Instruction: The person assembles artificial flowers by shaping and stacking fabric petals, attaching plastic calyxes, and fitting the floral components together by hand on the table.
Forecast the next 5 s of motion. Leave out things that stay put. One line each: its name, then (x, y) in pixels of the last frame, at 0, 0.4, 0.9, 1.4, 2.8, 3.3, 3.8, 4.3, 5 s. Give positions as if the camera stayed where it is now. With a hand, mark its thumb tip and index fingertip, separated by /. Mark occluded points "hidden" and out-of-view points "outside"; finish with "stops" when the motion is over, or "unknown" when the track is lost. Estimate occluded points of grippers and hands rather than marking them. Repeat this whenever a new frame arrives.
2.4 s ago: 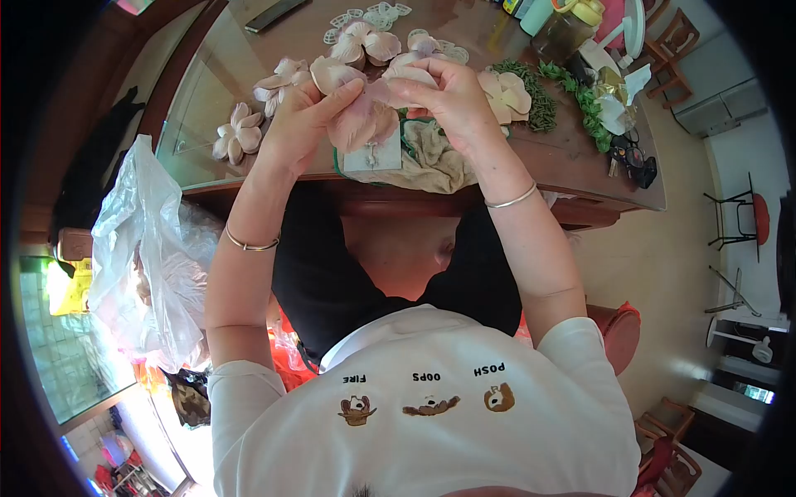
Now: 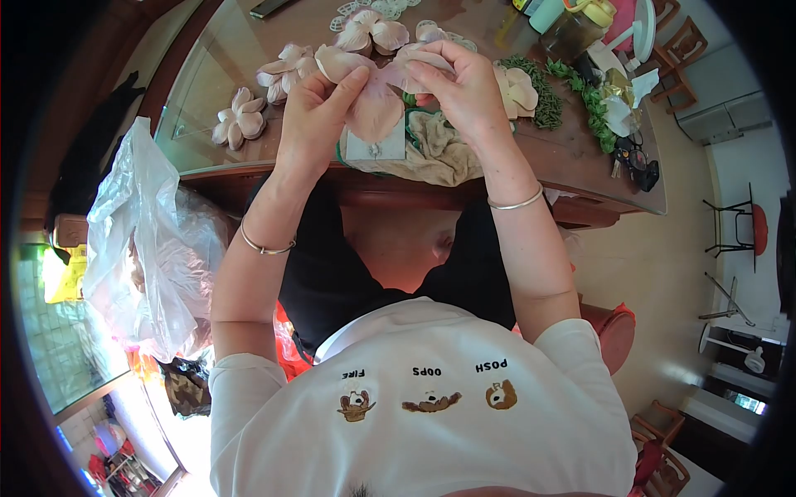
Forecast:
pink and purple fabric petal layer: (378, 80) (376, 80) (377, 77) (375, 81) (373, 97) (376, 102) (376, 102) (376, 102) hidden
pink and purple fabric petal layer: hidden hidden hidden hidden (429, 48) (420, 47) (437, 38) (447, 34) (369, 111)
left hand: (359, 73)/(367, 78) (358, 75)/(365, 75) (359, 73)/(365, 75) (359, 79)/(364, 80) (347, 133)/(346, 125) (342, 81)/(346, 75) (397, 63)/(420, 52) (330, 21)/(343, 36) (370, 126)/(378, 117)
right hand: (412, 68)/(407, 64) (411, 69)/(406, 64) (410, 69)/(407, 63) (411, 69)/(407, 68) (428, 67)/(434, 59) (427, 50)/(430, 45) (452, 31)/(448, 31) (470, 37)/(467, 26) (421, 143)/(423, 115)

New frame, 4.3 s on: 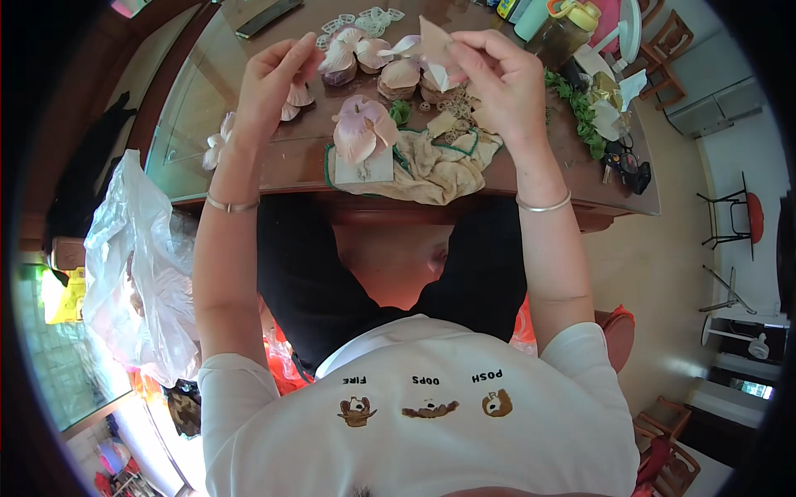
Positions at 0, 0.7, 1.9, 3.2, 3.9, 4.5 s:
pink and purple fabric petal layer: (428, 53) (352, 140) (359, 100) (356, 103) (358, 116) (361, 117)
left hand: (311, 45)/(326, 59) (355, 155)/(363, 144) (342, 112)/(348, 112) (349, 118)/(353, 122) (354, 149)/(354, 146) (309, 155)/(313, 152)
right hand: (452, 56)/(448, 44) (406, 170)/(406, 142) (389, 81)/(388, 75) (380, 89)/(384, 95) (386, 83)/(385, 103) (409, 69)/(417, 65)

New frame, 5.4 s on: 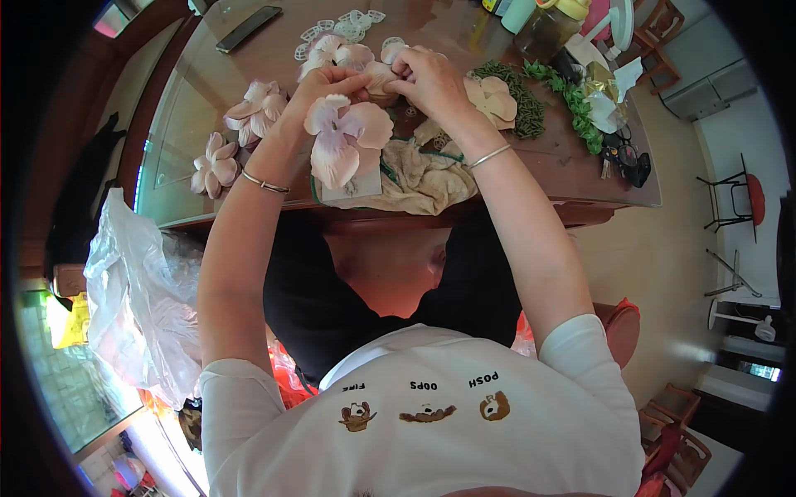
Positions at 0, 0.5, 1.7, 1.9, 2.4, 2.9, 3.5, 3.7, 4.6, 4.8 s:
pink and purple fabric petal layer: (387, 71) (387, 70) (414, 160) (415, 207) (397, 227) (358, 238) (324, 149) (329, 140) (335, 134) (336, 132)
left hand: (365, 81)/(367, 87) (369, 82)/(370, 87) (387, 197)/(405, 186) (416, 206)/(428, 198) (396, 212)/(404, 198) (359, 222)/(366, 204) (312, 132)/(319, 131) (316, 119)/(321, 125) (320, 111)/(326, 120) (325, 109)/(330, 117)
right hand: (396, 78)/(398, 76) (400, 76)/(404, 73) (460, 179)/(456, 161) (449, 230)/(444, 219) (446, 198)/(425, 176) (406, 215)/(385, 196) (382, 139)/(378, 134) (384, 130)/(381, 130) (387, 126)/(384, 132) (387, 128)/(385, 136)

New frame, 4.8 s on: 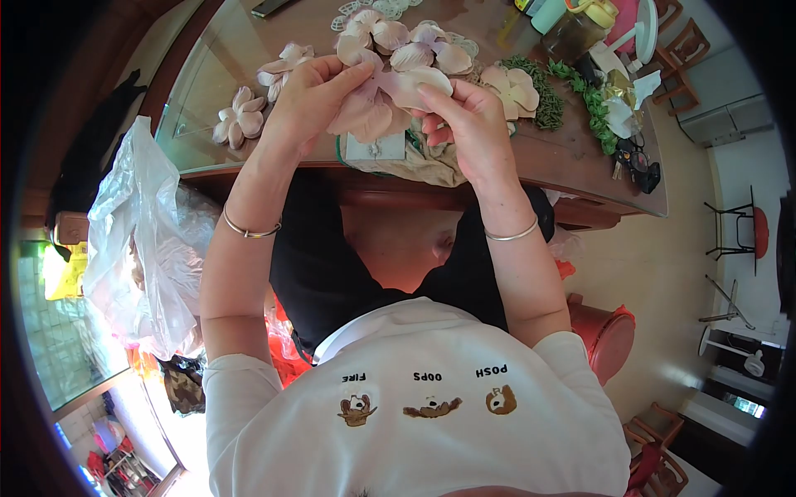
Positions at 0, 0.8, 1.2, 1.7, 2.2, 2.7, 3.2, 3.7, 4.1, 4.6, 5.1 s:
left hand: (366, 66)/(368, 77) (355, 76)/(358, 87) (357, 78)/(361, 88) (359, 79)/(359, 87) (360, 81)/(360, 90) (338, 83)/(349, 80) (324, 92)/(332, 85) (337, 159)/(338, 152) (363, 192)/(365, 186) (392, 211)/(393, 206) (476, 188)/(485, 177)
right hand: (423, 91)/(419, 99) (414, 111)/(407, 116) (406, 118)/(400, 126) (396, 127)/(392, 132) (393, 134)/(393, 138) (394, 144)/(389, 143) (436, 140)/(432, 130) (445, 98)/(440, 88) (476, 89)/(475, 81) (509, 109)/(512, 102) (513, 106)/(515, 105)

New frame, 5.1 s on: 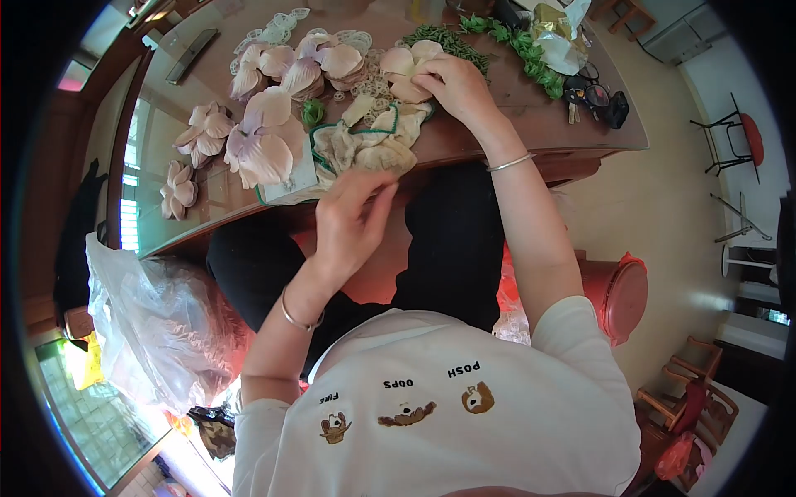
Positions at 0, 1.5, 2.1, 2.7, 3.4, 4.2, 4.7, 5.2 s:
cream fabric petal layer: (412, 70) (354, 147) (217, 169) (224, 145) (220, 152) (237, 150) stops
green star-shaped calyx: (312, 112) (312, 112) hidden hidden hidden hidden hidden (324, 139)
left hand: (387, 192)/(392, 178) (364, 151)/(373, 151) (227, 164)/(237, 156) (224, 135)/(234, 135) (229, 135)/(236, 147) (227, 153)/(231, 168) (235, 206)/(244, 211) (304, 212)/(314, 201)
right hand: (421, 83)/(424, 80) (412, 118)/(417, 104) (272, 133)/(277, 135) (272, 111)/(283, 112) (269, 128)/(277, 132) (306, 117)/(309, 121) (330, 113)/(324, 104) (349, 140)/(340, 136)

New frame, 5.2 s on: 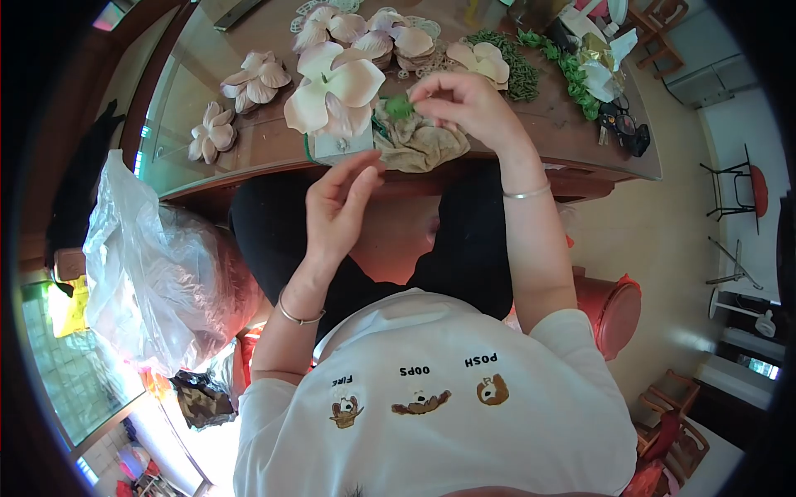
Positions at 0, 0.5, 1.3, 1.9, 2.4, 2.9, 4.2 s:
green star-shaped calyx: (399, 107) (401, 132) (444, 98) (413, 147) (382, 145) (332, 97) (328, 83)
green star-shaped calyx: hidden hidden (401, 102) (384, 91) hidden hidden hidden
left hand: (370, 169)/(379, 162) (386, 148)/(389, 128) (398, 128)/(395, 115) (411, 163)/(409, 142) (381, 165)/(380, 145) (325, 108)/(327, 97) (316, 84)/(317, 86)
right hand: (422, 114)/(414, 107) (426, 134)/(419, 131) (465, 107)/(460, 98) (439, 154)/(431, 146) (394, 143)/(389, 133) (347, 96)/(348, 90) (339, 80)/(343, 79)

